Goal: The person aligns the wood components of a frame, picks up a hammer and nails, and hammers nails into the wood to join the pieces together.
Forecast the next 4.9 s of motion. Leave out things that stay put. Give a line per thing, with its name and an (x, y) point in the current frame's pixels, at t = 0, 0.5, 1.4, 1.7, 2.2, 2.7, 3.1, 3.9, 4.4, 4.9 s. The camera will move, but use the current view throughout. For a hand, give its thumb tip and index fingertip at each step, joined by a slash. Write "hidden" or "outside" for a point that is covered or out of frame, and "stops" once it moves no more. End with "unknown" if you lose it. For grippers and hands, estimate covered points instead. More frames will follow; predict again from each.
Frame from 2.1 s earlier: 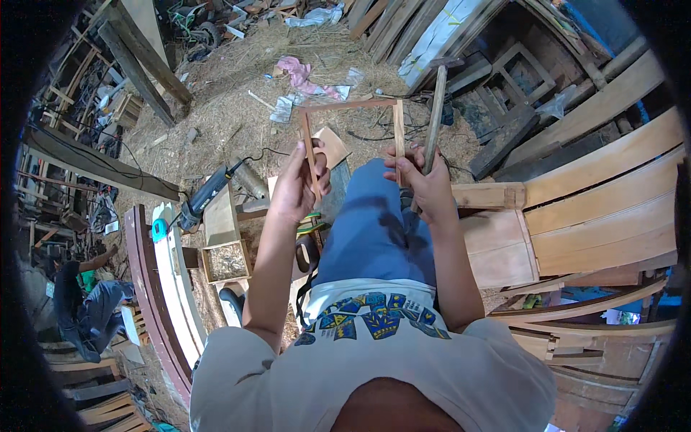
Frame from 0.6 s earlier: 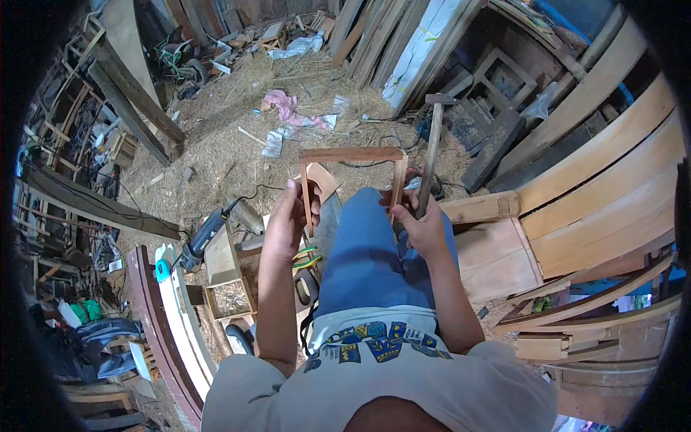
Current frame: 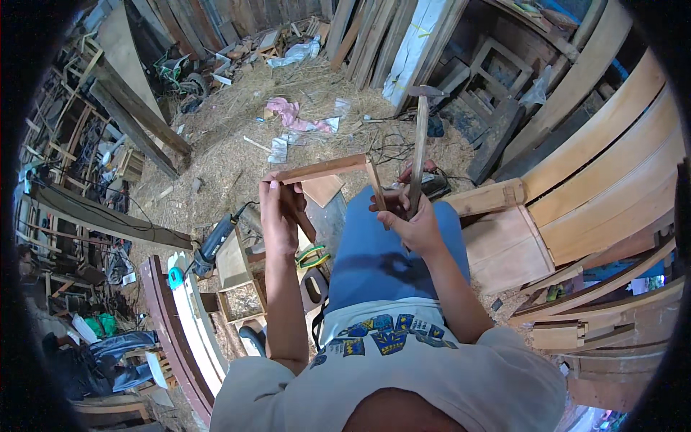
three-sided wooden frame: (322, 168) (333, 167) (328, 168) (327, 173) (320, 178) (318, 174) (313, 173) (300, 171) (290, 191) (300, 206)
wooden-handled hammer: (419, 148) (425, 146) (417, 149) (415, 149) (414, 150) (411, 149) (383, 148) (331, 149) (327, 146) (314, 136)
left hand: (272, 178)/(282, 166) (287, 188)/(282, 170) (284, 185)/(278, 168) (281, 186)/(276, 168) (277, 191)/(274, 174) (279, 189)/(276, 175) (273, 194)/(287, 193) (293, 198)/(283, 188) (288, 208)/(278, 204) (301, 211)/(303, 215)
right hand: (379, 211)/(398, 204) (385, 205)/(385, 189) (380, 210)/(402, 203) (378, 212)/(401, 203) (373, 215)/(393, 204) (375, 212)/(397, 204) (365, 188)/(378, 184) (334, 178)/(341, 174) (331, 177)/(340, 170) (324, 165)/(331, 158)

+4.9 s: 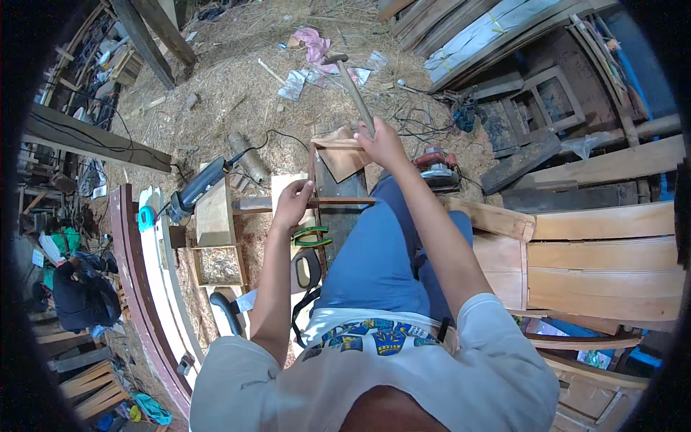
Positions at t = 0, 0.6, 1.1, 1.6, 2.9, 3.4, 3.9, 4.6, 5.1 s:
three-sided wooden frame: (312, 171) (308, 168) (320, 165) (320, 165) (328, 131) (323, 145) stops
wooden-handled hammer: (355, 95) (371, 121) (393, 127) (403, 128) (381, 127) (373, 132) (372, 135) stops
left hand: (312, 178)/(311, 180) (307, 176)/(309, 176) (328, 171)/(324, 170) (328, 170)/(325, 169) (309, 132)/(310, 130) (303, 152)/(303, 148) (306, 154)/(303, 152) (315, 148)/(311, 149) (308, 149)/(307, 153)
right hand: (355, 133)/(366, 127) (360, 154)/(367, 149) (376, 150)/(375, 152) (384, 153)/(379, 152) (366, 158)/(374, 157) (364, 172)/(372, 164) (365, 171)/(374, 163) (362, 170)/(370, 165) (360, 169)/(366, 165)

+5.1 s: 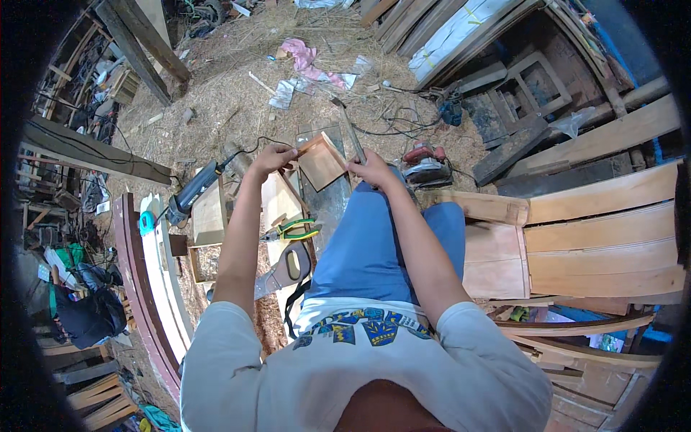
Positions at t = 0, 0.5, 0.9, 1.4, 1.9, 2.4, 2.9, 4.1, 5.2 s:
three-sided wooden frame: (307, 145) (310, 146) (266, 164) (278, 257) (399, 379) (436, 387) (431, 389) (413, 387) (440, 411)
wooden-handled hammer: (351, 132) (357, 128) (368, 128) (356, 161) (334, 289) (320, 310) stops
short wooden slat: hidden hidden hidden hidden (344, 400) (344, 400) (347, 404) (354, 384) (392, 420)
left hand: (297, 148)/(296, 153) (300, 149)/(297, 156) (260, 162)/(266, 166) (285, 261)/(288, 250) (399, 381)/(394, 372) (438, 388)/(433, 381) (435, 388)/(431, 383) (414, 384)/(409, 380) (444, 412)/(436, 407)
right hand: (345, 163)/(352, 160) (351, 157)/(360, 157) (357, 144)/(354, 153) (376, 178)/(383, 181) (358, 279)/(352, 271) (354, 331)/(339, 332) (344, 390)/(335, 397) (359, 366)/(347, 374) (395, 415)/(387, 412)

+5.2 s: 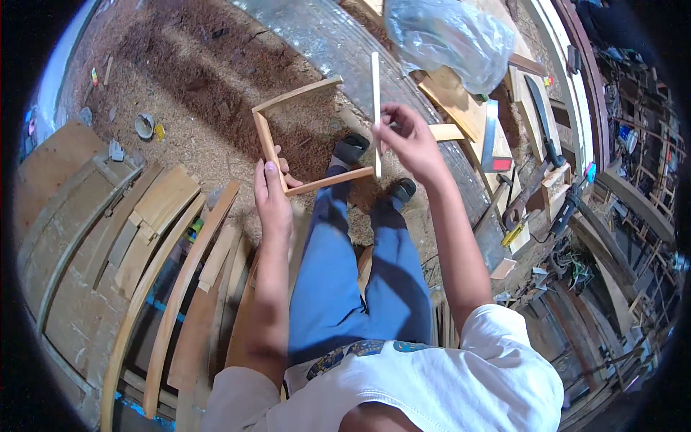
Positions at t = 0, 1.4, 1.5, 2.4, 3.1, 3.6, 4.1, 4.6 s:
three-sided wooden frame: (269, 149) (570, 398) (571, 400) (594, 386) stops
short wooden slat: (376, 114) (549, 404) (550, 404) (561, 418) (570, 411) (574, 402) (574, 399) (572, 393)
left hand: (268, 158)/(276, 146) (572, 407)/(581, 383) (572, 409)/(581, 386) (599, 395)/(595, 374) (593, 395)/(593, 376) stops
right hand: (374, 124)/(376, 110) (532, 400)/(547, 399) (532, 400)/(547, 399) (542, 418)/(559, 409) (552, 412)/(565, 402) (547, 408)/(561, 395) (548, 405)/(557, 393) (545, 400)/(554, 390)

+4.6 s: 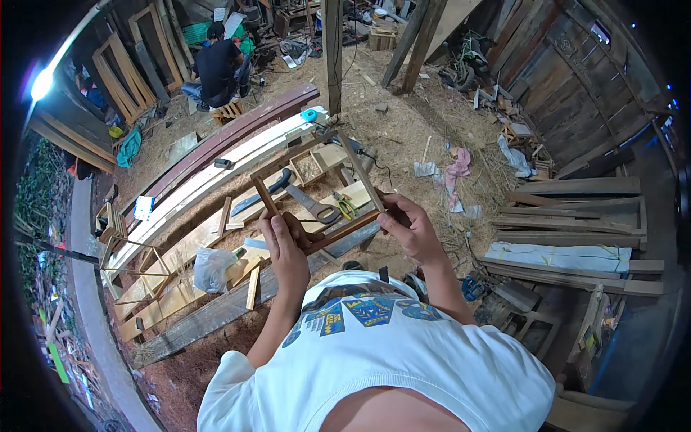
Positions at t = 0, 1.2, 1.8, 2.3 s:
three-sided wooden frame: (273, 212) (245, 252) (233, 274) (226, 298)
short wooden slat: (362, 175) (294, 203) (275, 236) (245, 261)
left hand: (272, 214)/(284, 203) (239, 247)/(252, 248) (230, 268)/(245, 271) (196, 278)/(211, 279)
right hand: (381, 215)/(376, 199) (312, 223)/(311, 219) (286, 260)/(288, 250) (258, 280)/(257, 267)

